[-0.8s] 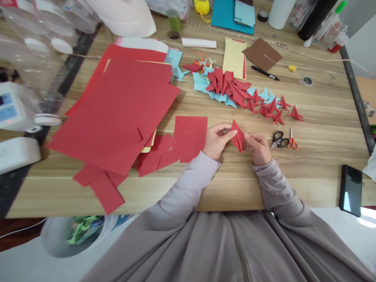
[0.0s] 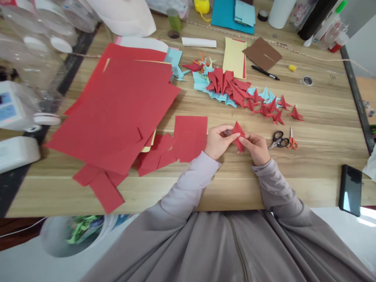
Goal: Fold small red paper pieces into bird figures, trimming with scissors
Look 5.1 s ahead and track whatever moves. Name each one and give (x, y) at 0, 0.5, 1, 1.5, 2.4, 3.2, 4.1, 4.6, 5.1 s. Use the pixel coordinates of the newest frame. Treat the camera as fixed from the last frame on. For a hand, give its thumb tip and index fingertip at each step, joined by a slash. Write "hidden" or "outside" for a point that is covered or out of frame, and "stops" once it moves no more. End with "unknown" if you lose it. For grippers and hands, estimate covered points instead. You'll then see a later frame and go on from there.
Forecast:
left hand: (243, 135)/(240, 132) (243, 133)/(237, 131) (239, 128)/(239, 135) (240, 132)/(236, 129) (243, 137)/(243, 133) (244, 137)/(242, 140) (245, 137)/(243, 126) (245, 137)/(246, 136) (244, 135)/(242, 135)
right hand: (239, 138)/(239, 143) (234, 142)/(237, 145) (235, 141)/(236, 144) (233, 145)/(233, 140) (241, 139)/(243, 138) (243, 141)/(246, 143) (253, 129)/(251, 134) (250, 130)/(249, 133) (242, 137)/(244, 136)

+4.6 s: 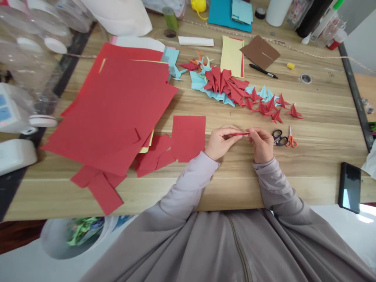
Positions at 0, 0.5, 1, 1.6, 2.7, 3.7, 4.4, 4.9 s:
small folded red origami paper: (240, 134) (241, 135) (241, 136) (240, 142) (239, 142) (240, 134) (236, 130) (237, 131)
left hand: (244, 136)/(244, 135) (242, 134)/(241, 134) (242, 135)/(240, 136) (243, 138)/(241, 139) (243, 137)/(240, 139) (244, 138)/(237, 131) (240, 132)/(236, 128) (240, 132)/(237, 134)
right hand: (249, 129)/(247, 132) (240, 136)/(242, 135) (240, 137)/(242, 135) (243, 139)/(244, 141) (240, 136)/(241, 138) (247, 130)/(246, 132) (241, 134)/(242, 131) (240, 134)/(242, 141)

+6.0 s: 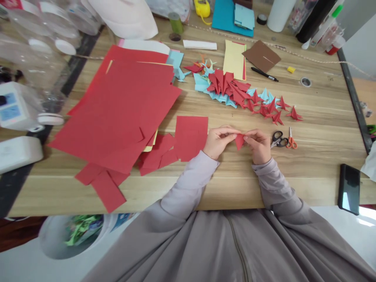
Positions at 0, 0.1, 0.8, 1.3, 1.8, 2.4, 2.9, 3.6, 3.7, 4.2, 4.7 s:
small folded red origami paper: (240, 140) (241, 138) (244, 138) (246, 135) (244, 136) (244, 137) (243, 136) (241, 137) stops
left hand: (238, 135)/(240, 133) (239, 136)/(242, 129) (242, 135)/(240, 130) (242, 136)/(240, 131) (238, 136)/(241, 135) (244, 137)/(241, 133) (245, 138)/(240, 134) (244, 135)/(240, 131) (243, 135)/(240, 133) (242, 133)/(238, 136) (239, 128)/(238, 132)
right hand: (243, 137)/(246, 135) (245, 135)/(248, 133) (249, 131)/(247, 132) (248, 132)/(247, 133) (248, 133)/(248, 135) (243, 135)/(249, 129) (244, 134)/(246, 139) (241, 136)/(245, 142) (239, 138)/(244, 143) (235, 141)/(238, 144) (238, 138)/(239, 141)

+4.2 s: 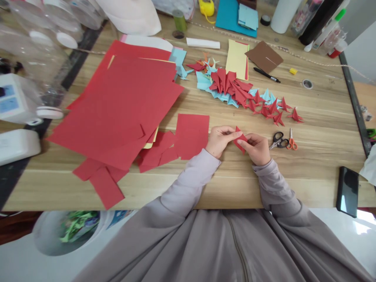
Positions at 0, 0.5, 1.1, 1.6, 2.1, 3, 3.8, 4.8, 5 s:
small folded red origami paper: (240, 139) (241, 139) (245, 135) (242, 132) (238, 134) (235, 132) stops
left hand: (244, 133)/(240, 136) (241, 128)/(240, 132) (246, 136)/(241, 132) (245, 134)/(240, 133) (243, 132)/(238, 134) (238, 127)/(233, 128) (235, 122)/(233, 128) (232, 119)/(234, 123) (229, 117)/(234, 125)
right hand: (237, 141)/(239, 143) (239, 138)/(240, 140) (245, 133)/(248, 142) (238, 139)/(241, 143) (234, 144)/(237, 144) (241, 135)/(240, 143) (237, 138)/(239, 144) stops

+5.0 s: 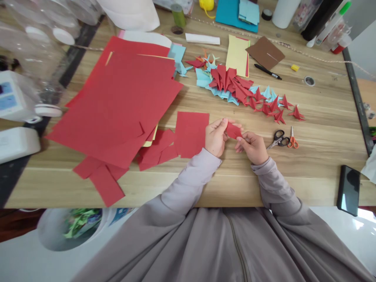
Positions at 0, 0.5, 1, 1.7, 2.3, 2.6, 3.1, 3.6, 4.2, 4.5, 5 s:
small folded red origami paper: (233, 131) (238, 124) (236, 127) (240, 136) (239, 140) (239, 141) (242, 137) (237, 138) (240, 136) (241, 136) (238, 131)
left hand: (230, 115)/(234, 123) (222, 111)/(233, 118) (238, 125)/(228, 117) (244, 129)/(241, 128) (243, 129)/(239, 130) (240, 127)/(238, 131) (236, 121)/(240, 126) (244, 130)/(238, 129) stops
right hand: (236, 137)/(239, 143) (242, 133)/(241, 135) (242, 136)/(240, 133) (241, 135)/(241, 138) (239, 136)/(241, 141) (238, 137)/(240, 142) (244, 132)/(243, 139) unknown

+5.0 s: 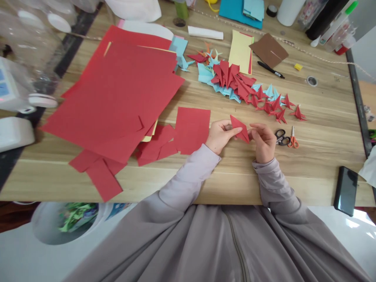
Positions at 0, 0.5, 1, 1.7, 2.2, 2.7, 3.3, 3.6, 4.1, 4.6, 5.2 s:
right hand: (251, 130)/(249, 127) (245, 135)/(239, 133) (244, 135)/(243, 134) (248, 130)/(251, 133) (247, 130)/(248, 136) stops

